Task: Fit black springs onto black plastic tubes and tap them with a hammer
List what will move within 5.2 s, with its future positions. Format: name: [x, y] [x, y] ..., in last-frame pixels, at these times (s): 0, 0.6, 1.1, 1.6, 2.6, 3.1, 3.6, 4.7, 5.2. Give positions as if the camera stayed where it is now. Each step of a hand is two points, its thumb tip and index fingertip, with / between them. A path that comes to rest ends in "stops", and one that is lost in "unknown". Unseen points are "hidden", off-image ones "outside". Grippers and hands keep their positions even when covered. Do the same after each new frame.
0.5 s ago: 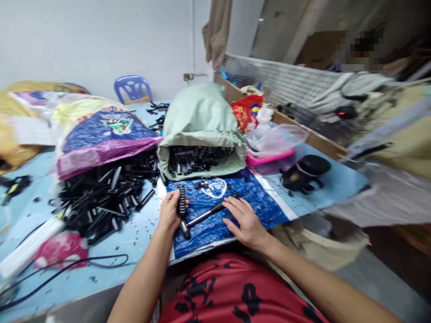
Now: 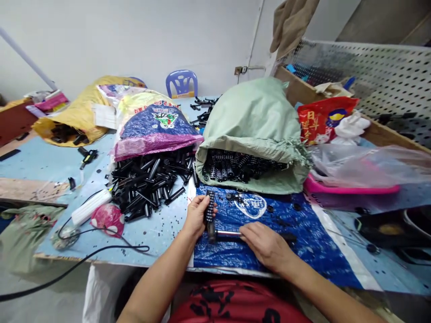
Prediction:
small hammer: [239, 235] [259, 203] [232, 236] [256, 223] [269, 219] [269, 219] [269, 219] [233, 216] [232, 239]
black plastic tube: hidden hidden hidden hidden [199, 205] [215, 209] [218, 215] [206, 220] [204, 221]
black spring: hidden hidden hidden hidden [248, 201] [236, 211] [231, 219] hidden hidden
left hand: [211, 196]/[208, 199] [220, 217]/[213, 214] [220, 218]/[211, 211] [179, 258]/[178, 250] [205, 200]/[200, 201] [230, 211]/[222, 209] [220, 208]/[223, 219] [214, 228]/[205, 222] [207, 233]/[198, 229]
right hand: [245, 237]/[239, 232] [260, 213]/[252, 209] [237, 239]/[233, 235] [251, 224]/[252, 219] [250, 186]/[239, 193] [240, 194]/[224, 199] [226, 245]/[233, 201] [235, 221]/[233, 224] [230, 249]/[231, 248]

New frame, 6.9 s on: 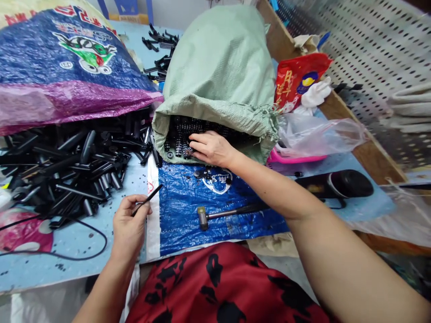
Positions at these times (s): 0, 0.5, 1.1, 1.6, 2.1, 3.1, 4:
small hammer: [230, 213] [230, 213] [230, 213] [230, 213] [230, 213] [220, 207] [204, 218]
black plastic tube: [147, 199] [152, 199] [152, 213] [179, 197] [177, 202] [172, 201] [127, 258]
black spring: hidden [179, 189] [192, 198] [188, 193] [191, 209] hidden hidden
left hand: [150, 202]/[144, 199] [154, 194]/[150, 193] [155, 201]/[155, 200] [194, 200]/[186, 195] [173, 194]/[181, 199] [177, 205]/[171, 203] [133, 259]/[126, 261]
right hand: [193, 153]/[190, 148] [184, 179]/[184, 165] [188, 178]/[180, 191] [193, 176]/[178, 181] [184, 234]/[189, 189] [223, 208]/[220, 205] [206, 217]/[203, 214]

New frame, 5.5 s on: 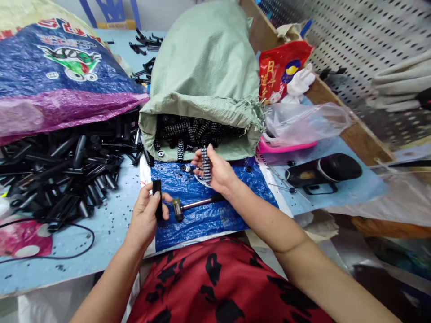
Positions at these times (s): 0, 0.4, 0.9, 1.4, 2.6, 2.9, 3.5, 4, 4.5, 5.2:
small hammer: [202, 202] [202, 202] [202, 202] [202, 202] [189, 222] [199, 204] stops
black plastic tube: [158, 199] [169, 191] [164, 197] [174, 195] [159, 202] hidden hidden hidden hidden hidden
black spring: [206, 165] [192, 188] [178, 201] [179, 202] hidden hidden hidden hidden hidden hidden
black plastic tube: hidden hidden hidden hidden hidden hidden [80, 202] [103, 196] [159, 200] [163, 197]
black spring: [181, 150] [181, 150] [181, 150] [181, 150] [181, 150] [181, 150] [180, 153] [198, 169] [192, 190] [177, 208]
left hand: [162, 189]/[159, 186] [187, 190]/[180, 189] [166, 190]/[174, 193] [176, 194]/[175, 189] [157, 216]/[150, 214] [115, 245]/[113, 246] [90, 206]/[79, 203] [116, 206]/[101, 221] [172, 194]/[169, 196] [164, 193]/[172, 202]
right hand: [206, 142]/[198, 155] [195, 163]/[179, 173] [177, 227]/[175, 183] [175, 225]/[176, 182] [191, 222]/[190, 218] [201, 206]/[200, 202] [175, 156]/[175, 152] [192, 163]/[188, 160] [191, 171]/[181, 182] [175, 232]/[175, 188]

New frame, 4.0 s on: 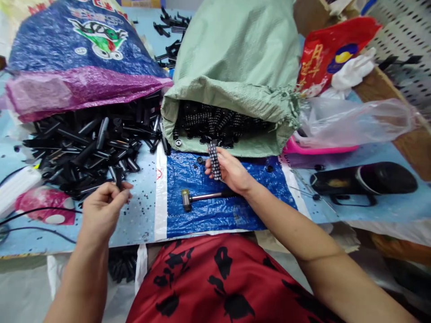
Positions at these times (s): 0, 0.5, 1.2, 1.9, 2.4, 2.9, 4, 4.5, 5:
small hammer: [212, 196] [212, 196] [212, 196] [213, 194] [198, 208] [206, 201] [229, 193] stops
black plastic tube: [119, 179] [174, 189] [178, 187] [172, 189] [174, 186] [109, 268] hidden hidden hidden
black spring: [214, 161] [208, 182] [192, 199] hidden hidden hidden hidden hidden hidden
black plastic tube: hidden hidden hidden hidden hidden hidden hidden [162, 191] [182, 184]
black spring: hidden hidden hidden hidden hidden hidden [189, 125] [201, 172] [192, 175]
left hand: [131, 191]/[117, 203] [187, 184]/[183, 186] [180, 182]/[186, 192] [176, 191]/[172, 187] [181, 195]/[169, 190] [133, 226]/[128, 225] unknown
right hand: [210, 155]/[204, 152] [209, 163]/[196, 173] [187, 222]/[194, 178] [216, 195]/[214, 191] [201, 208]/[196, 201] [208, 203]/[206, 199] [196, 127]/[193, 124] [200, 150]/[190, 164] [197, 165]/[184, 163]

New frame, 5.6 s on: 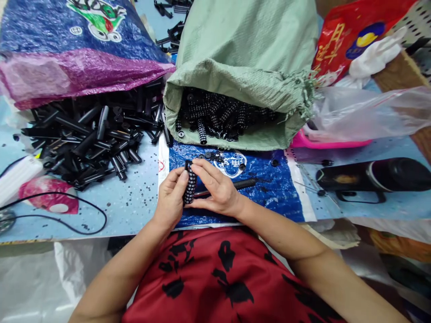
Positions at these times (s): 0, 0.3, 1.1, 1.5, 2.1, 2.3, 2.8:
small hammer: [234, 186] [234, 186] [201, 179] [206, 204] [209, 190] stops
black plastic tube: [186, 179] [186, 185] [168, 190] [147, 217] hidden hidden hidden
black plastic tube: hidden hidden hidden hidden hidden [124, 170] [171, 182]
black spring: [202, 132] [202, 132] [202, 132] [202, 132] [202, 132] [204, 129] [216, 167]
left hand: [187, 173]/[190, 173] [192, 178]/[188, 175] [180, 186]/[168, 182] [152, 217]/[143, 214] [117, 176]/[106, 184] [133, 175]/[124, 178] [178, 172]/[177, 171]
right hand: [189, 207]/[195, 167] [189, 211]/[196, 165] [209, 186]/[203, 180] [207, 205]/[206, 201] [197, 135]/[205, 127] [202, 134]/[205, 126] [217, 144]/[205, 157]

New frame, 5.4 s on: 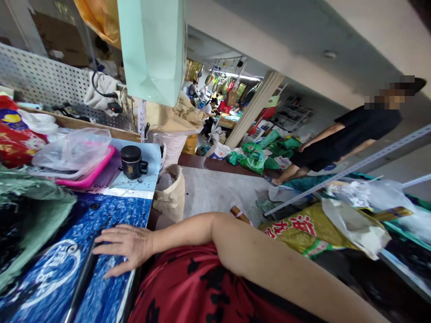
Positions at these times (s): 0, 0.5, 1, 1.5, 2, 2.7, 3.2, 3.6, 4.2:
small hammer: [84, 280] [84, 280] [84, 280] outside outside outside outside outside outside
right hand: [104, 275]/[96, 251] [103, 275]/[95, 250] [107, 285]/[93, 261] [79, 318]/[79, 316] [52, 304]/[39, 316] outside outside/[55, 320] outside outside

